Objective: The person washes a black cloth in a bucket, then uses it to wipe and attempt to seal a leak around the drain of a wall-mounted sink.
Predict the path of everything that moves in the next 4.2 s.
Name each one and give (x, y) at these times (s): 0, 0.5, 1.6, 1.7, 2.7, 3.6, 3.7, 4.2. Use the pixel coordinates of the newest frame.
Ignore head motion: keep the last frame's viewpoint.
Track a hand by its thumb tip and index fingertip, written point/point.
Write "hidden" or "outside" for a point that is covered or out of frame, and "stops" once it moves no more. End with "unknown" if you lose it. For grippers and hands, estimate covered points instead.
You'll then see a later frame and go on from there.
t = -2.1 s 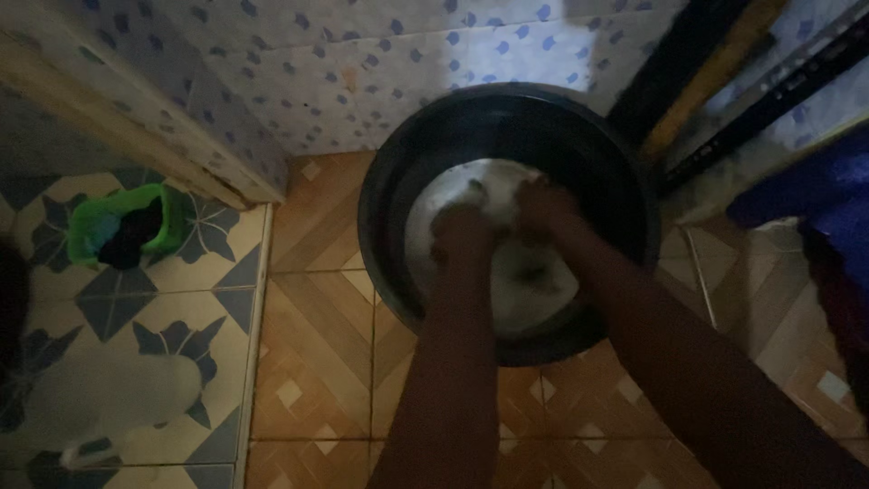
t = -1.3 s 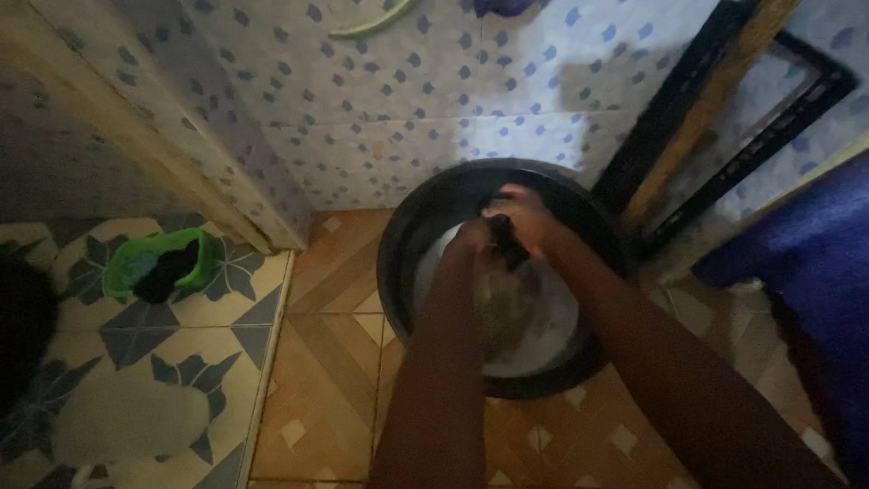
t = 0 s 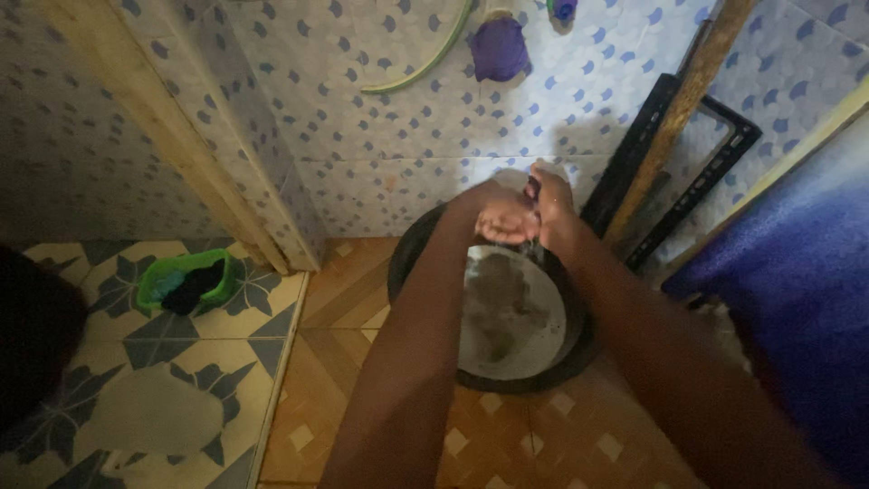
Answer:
black cloth: (532, 194) (531, 183) (526, 134) (532, 117) outside hidden hidden hidden
left hand: (532, 216)/(532, 221) (518, 192)/(518, 197) (515, 137)/(517, 128) (520, 121)/(521, 109) outside outside outside outside
right hand: (534, 164)/(533, 186) (538, 178)/(529, 180) (530, 144)/(536, 130) (533, 128)/(539, 114) outside outside outside outside

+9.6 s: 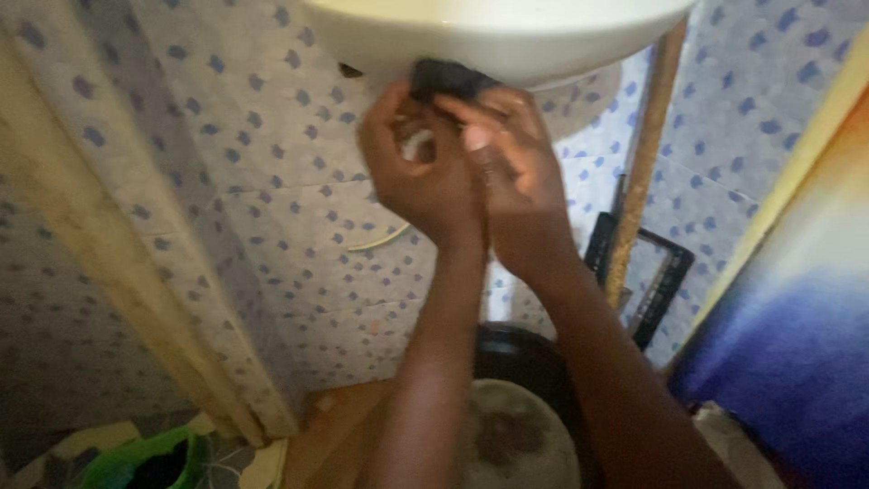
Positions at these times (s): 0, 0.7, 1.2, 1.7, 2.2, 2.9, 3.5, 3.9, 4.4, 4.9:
black cloth: (448, 80) (460, 103) (467, 107) (520, 109) (515, 121) (520, 118) (498, 128) (510, 130) (505, 105) (539, 102)
left hand: (439, 102)/(402, 83) (435, 108)/(439, 106) (440, 113)/(431, 110) (503, 121)/(483, 109) (508, 135)/(489, 117) (506, 144)/(491, 131) (472, 155)/(462, 130) (483, 162)/(461, 132) (481, 136)/(486, 123) (463, 117)/(468, 106)
right hand: (477, 131)/(449, 106) (477, 133)/(456, 113) (518, 138)/(493, 118) (529, 132)/(551, 107) (511, 143)/(526, 119) (519, 131)/(523, 110) (500, 137)/(512, 136) (500, 137)/(514, 128) (499, 133)/(498, 109) (525, 111)/(540, 99)

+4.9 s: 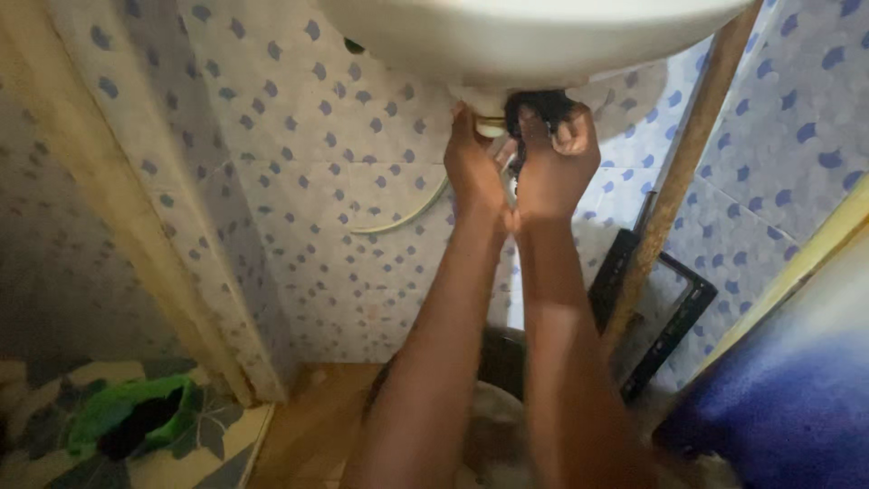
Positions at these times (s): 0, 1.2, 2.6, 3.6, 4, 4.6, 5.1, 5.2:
black cloth: (536, 110) (427, 101) (393, 19) (321, 63) (451, 67) (471, 56) (500, 97) (438, 103)
left hand: (461, 116)/(472, 106) (427, 117)/(420, 109) (431, 55)/(407, 30) (369, 96)/(351, 81) (463, 122)/(448, 94) (479, 87)/(458, 69) (478, 106)/(471, 90) (437, 108)/(417, 93)
right hand: (521, 117)/(538, 107) (443, 135)/(430, 116) (371, 81)/(385, 3) (309, 88)/(320, 56) (441, 104)/(453, 69) (458, 44)/(474, 47) (523, 90)/(533, 71) (459, 86)/(461, 71)

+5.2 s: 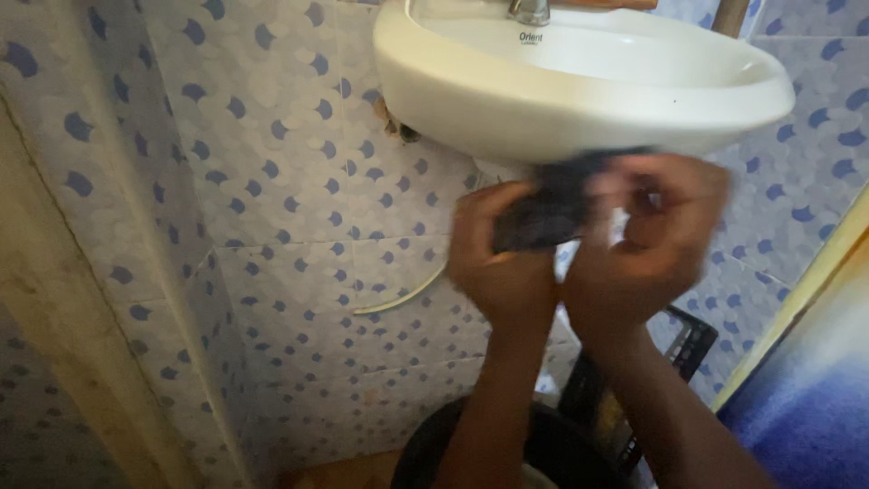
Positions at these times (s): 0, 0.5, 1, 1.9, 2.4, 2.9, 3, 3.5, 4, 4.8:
black cloth: (559, 201) (545, 206) (648, 180) (575, 197) (507, 198) (474, 178) (461, 180) (428, 158) (419, 143) (452, 166)
left hand: (539, 200)/(522, 188) (550, 215)/(512, 178) (618, 204)/(605, 184) (561, 209)/(559, 189) (507, 201)/(506, 194) (477, 177)/(459, 165) (473, 182)/(445, 163) (444, 176)/(420, 158) (421, 151)/(425, 141) (455, 171)/(464, 163)
right hand: (597, 186)/(616, 176) (610, 188)/(606, 185) (691, 153)/(721, 155) (621, 172)/(692, 179) (539, 194)/(541, 185) (523, 195)/(514, 177) (521, 204)/(510, 185) (474, 221)/(462, 171) (432, 186)/(445, 148) (440, 210)/(467, 180)

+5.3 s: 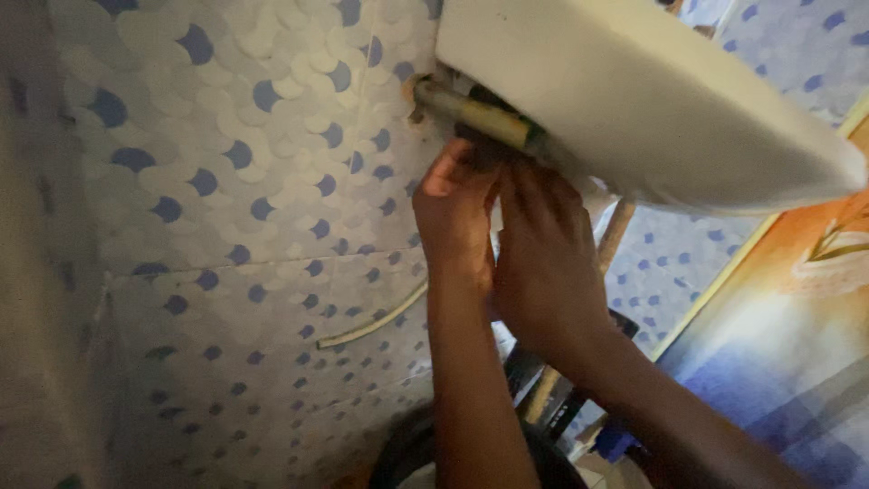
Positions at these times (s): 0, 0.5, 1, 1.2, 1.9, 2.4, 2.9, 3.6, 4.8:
black cloth: (489, 141) (506, 165) (500, 163) (501, 170) (476, 143) (509, 162) (478, 160) (468, 156) (522, 167)
left hand: (490, 160)/(480, 132) (486, 168)/(500, 145) (460, 170)/(470, 151) (467, 169)/(477, 151) (475, 155)/(476, 142) (485, 162)/(490, 159) (453, 159)/(449, 140) (463, 174)/(467, 163) (503, 175)/(490, 149)
right hand: (491, 273)/(504, 172) (512, 246)/(499, 198) (510, 246)/(511, 203) (521, 275)/(520, 216) (523, 250)/(517, 201) (528, 264)/(516, 214) (500, 237)/(497, 206) (504, 233)/(495, 186) (581, 280)/(574, 234)

